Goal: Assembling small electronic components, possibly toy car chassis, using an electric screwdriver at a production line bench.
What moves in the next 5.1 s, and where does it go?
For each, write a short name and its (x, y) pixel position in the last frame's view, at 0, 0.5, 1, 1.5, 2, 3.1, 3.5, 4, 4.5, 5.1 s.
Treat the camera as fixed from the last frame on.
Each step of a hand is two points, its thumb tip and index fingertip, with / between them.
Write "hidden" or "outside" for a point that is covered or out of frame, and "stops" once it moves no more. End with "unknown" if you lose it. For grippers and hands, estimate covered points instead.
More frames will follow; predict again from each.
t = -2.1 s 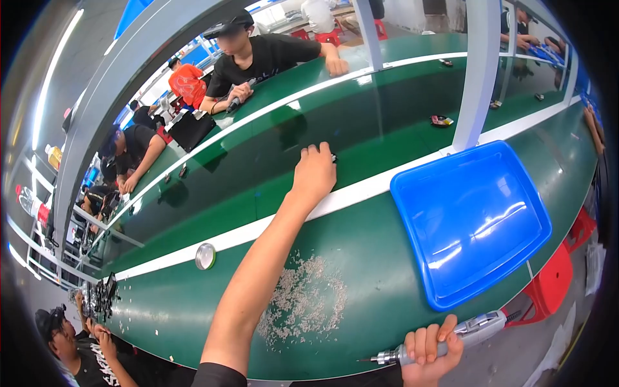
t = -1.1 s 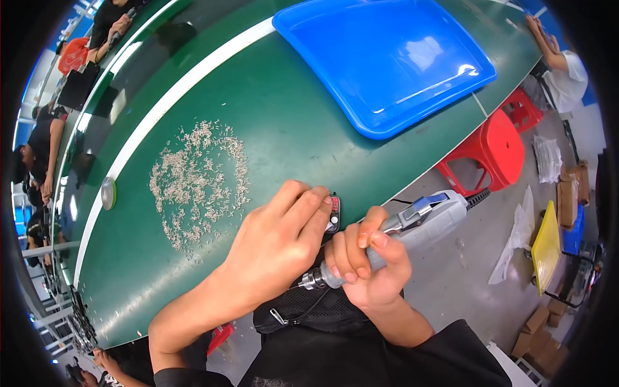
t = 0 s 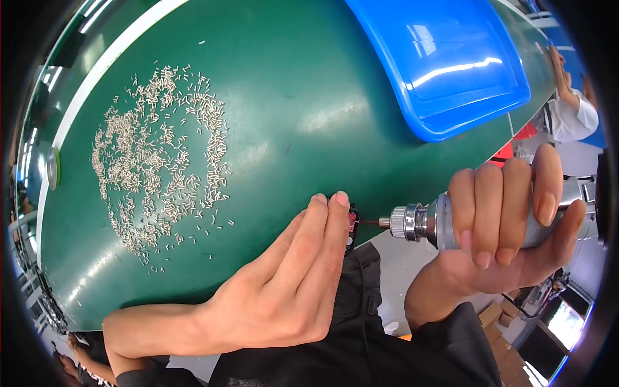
silver electric screwdriver: (503, 217) (493, 215) (538, 225) (469, 181) (452, 183) (443, 177) (455, 181) (489, 292) (484, 290) (489, 300)
small black toy car chassis: (350, 226) (343, 230) (312, 291) (75, 303) hidden hidden hidden hidden hidden hidden
left hand: (316, 238)/(324, 220) (317, 247)/(324, 224) (302, 252)/(323, 215) (95, 281)/(79, 262) (83, 187)/(73, 173) (91, 163)/(87, 158) (143, 243)/(143, 252) (277, 330)/(282, 322) (271, 325)/(276, 318) (288, 324)/(284, 327)
right hand: (583, 205)/(547, 219) (576, 199)/(531, 218) (555, 213)/(506, 219) (492, 152)/(471, 162) (468, 150)/(446, 162) (446, 148)/(432, 160) (440, 160)/(430, 168) (491, 275)/(477, 297) (483, 275)/(468, 297) (490, 291)/(467, 302)

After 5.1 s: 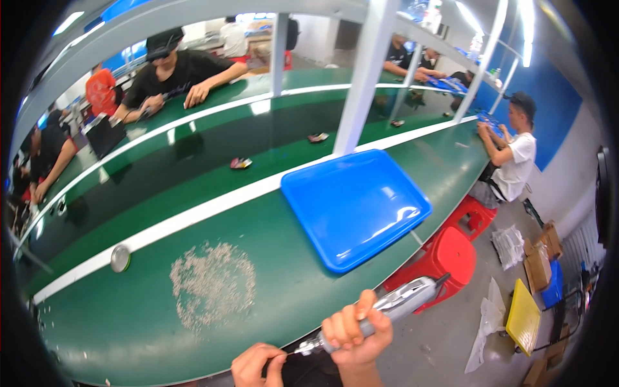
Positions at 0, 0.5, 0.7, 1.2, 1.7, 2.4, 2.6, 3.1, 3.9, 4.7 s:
silver electric screwdriver: (379, 313) (359, 308) (360, 299) (346, 287) (355, 292) (342, 323) (342, 320) (358, 288) (331, 280) (344, 280)
small black toy car chassis: (240, 164) (240, 164) (240, 164) (229, 160) (273, 212) (300, 307) (299, 304) (297, 311) (298, 312) (79, 341)
tiny silver screw: (287, 354) (290, 342) (286, 335) (275, 324) hidden hidden hidden (301, 312) hidden hidden
left hand: (284, 353)/(282, 355) (296, 347)/(286, 337) (277, 351)/(257, 321) (231, 175)/(220, 160) (252, 246)/(267, 218) (284, 328)/(295, 311) (283, 330)/(292, 312) (282, 336)/(291, 315) (289, 334)/(293, 314) (87, 346)/(68, 337)
right hand: (378, 309)/(363, 315) (386, 284)/(374, 292) (385, 277)/(374, 285) (348, 281)/(340, 289) (354, 293)/(346, 297) (330, 321)/(323, 327) (332, 321)/(325, 323) (383, 265)/(372, 278) (336, 271)/(335, 283) (350, 265)/(343, 271)

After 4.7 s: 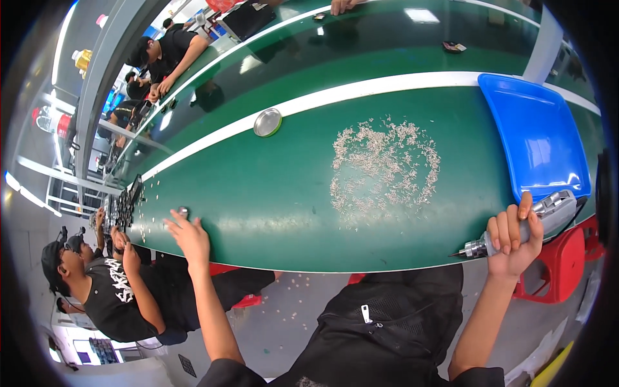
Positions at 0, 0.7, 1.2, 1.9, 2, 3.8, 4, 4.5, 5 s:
silver electric screwdriver: (522, 225) (523, 232) (525, 236) (506, 283) (505, 284) (512, 253) (505, 267) (487, 276) (498, 265)
small black toy car chassis: (184, 213) (155, 215) (155, 215) hidden hidden hidden hidden hidden hidden
small black toy car chassis: (454, 46) (454, 46) (454, 46) hidden hidden (471, 107) (500, 204) (502, 237) (492, 219)
tiny silver screw: hidden (333, 164) (362, 204) (416, 289) (415, 289) (436, 281) (428, 286) (405, 300) hidden
left hand: (191, 219)/(171, 209) (327, 171)/(328, 164) (333, 197)/(332, 198) (416, 284)/(417, 289) (416, 283)/(417, 289) (441, 135)/(453, 116) (434, 237)/(459, 212) (431, 247)/(453, 233) (428, 259)/(451, 240)
right hand: (534, 212)/(526, 215) (533, 216)/(524, 223) (534, 220)/(525, 226) (548, 267)/(535, 276) (548, 270)/(535, 277) (523, 245)/(514, 249) (514, 262)/(503, 268) (480, 268)/(469, 275) (492, 269)/(482, 272)

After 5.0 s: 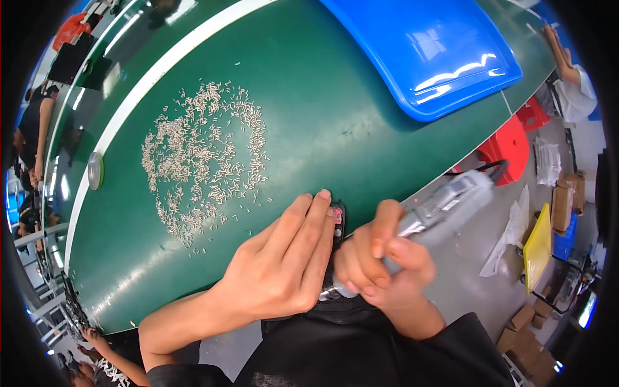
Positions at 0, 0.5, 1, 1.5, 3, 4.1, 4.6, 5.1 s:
silver electric screwdriver: (414, 227) (455, 194) (444, 182) (461, 184) (425, 161) (442, 165) (442, 273) (437, 285)
small black toy car chassis: (337, 222) (312, 210) (297, 213) (201, 322) (59, 314) hidden hidden hidden
tiny silver screw: hidden hidden hidden hidden hidden (185, 214) (282, 303) (299, 309)
left hand: (309, 240)/(326, 209) (312, 240)/(321, 215) (315, 239)/(320, 219) (307, 245)/(323, 214) (153, 188)/(149, 184) (173, 219)/(176, 213) (277, 303)/(285, 298) (290, 307)/(303, 304)
right hand: (404, 237)/(388, 247) (535, 154)/(493, 178) (511, 136)/(473, 168) (434, 200)/(416, 202) (440, 133)/(427, 148) (446, 135)/(432, 151) (523, 227)/(496, 252) (523, 251)/(497, 270)

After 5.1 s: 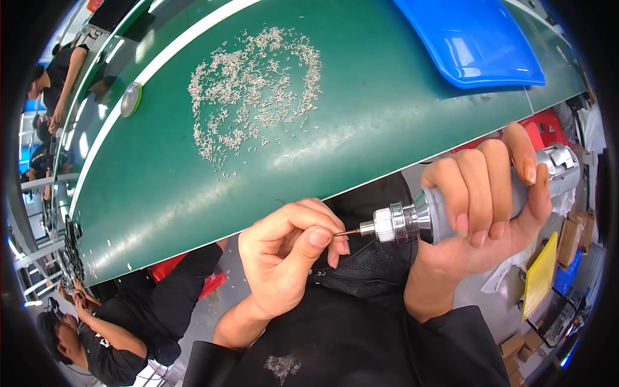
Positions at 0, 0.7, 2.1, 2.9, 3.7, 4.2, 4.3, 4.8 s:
silver electric screwdriver: (479, 201) (478, 178) (467, 136) (461, 168) (517, 128) (500, 107) (494, 104) (506, 84)
small black toy car chassis: hidden hidden outside (419, 104) (411, 119) (406, 117) (403, 116) (394, 134)
tiny silver screw: (334, 235) (350, 206) hidden (351, 228) (418, 139) hidden hidden hidden
left hand: (326, 230)/(337, 232) (368, 224)/(349, 190) outside (371, 145)/(391, 118) (379, 180)/(391, 145) (384, 176)/(385, 148) (383, 175)/(386, 147) (379, 178)/(392, 145)
right hand: (547, 167)/(529, 179) (532, 144)/(517, 154) (461, 132)/(452, 137) (452, 161)/(441, 171) (570, 108)/(545, 118) (545, 76)/(522, 95) (537, 70)/(516, 95) (514, 83)/(495, 95)

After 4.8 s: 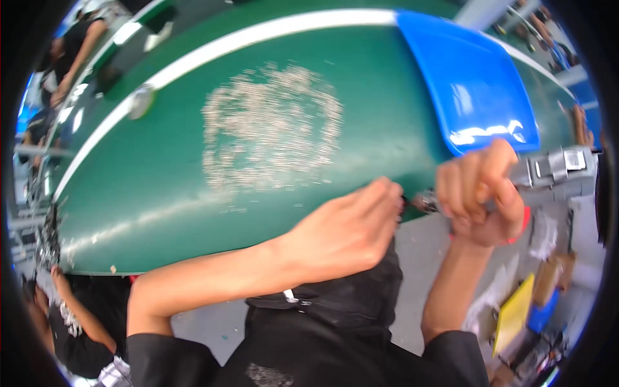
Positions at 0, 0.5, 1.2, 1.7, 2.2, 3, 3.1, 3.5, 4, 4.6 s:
silver electric screwdriver: (505, 180) (466, 187) (465, 190) (466, 190) (466, 215) (457, 280) (456, 283) (455, 271) (475, 218) (483, 202)
small black toy car chassis: (399, 206) (103, 212) (59, 214) (59, 214) (59, 214) hidden hidden hidden hidden hidden
tiny silver screw: hidden hidden (208, 108) hidden hidden (337, 291) (340, 290) (346, 278) (370, 241) hidden
left hand: (373, 230)/(391, 203) (119, 223)/(106, 206) (203, 116)/(203, 105) (195, 115)/(194, 112) (271, 236)/(271, 237) (332, 289)/(340, 289) (336, 287)/(338, 288) (346, 277)/(341, 270) (291, 152)/(291, 158) (429, 1)/outside
right hand: (511, 182)/(492, 187) (486, 172)/(473, 176) (473, 172)/(460, 179) (472, 173)/(460, 180) (483, 191)/(473, 198) (523, 266)/(503, 269) (523, 273)/(503, 275) (513, 254)/(495, 260) (484, 201)/(472, 206) (465, 193)/(457, 199)

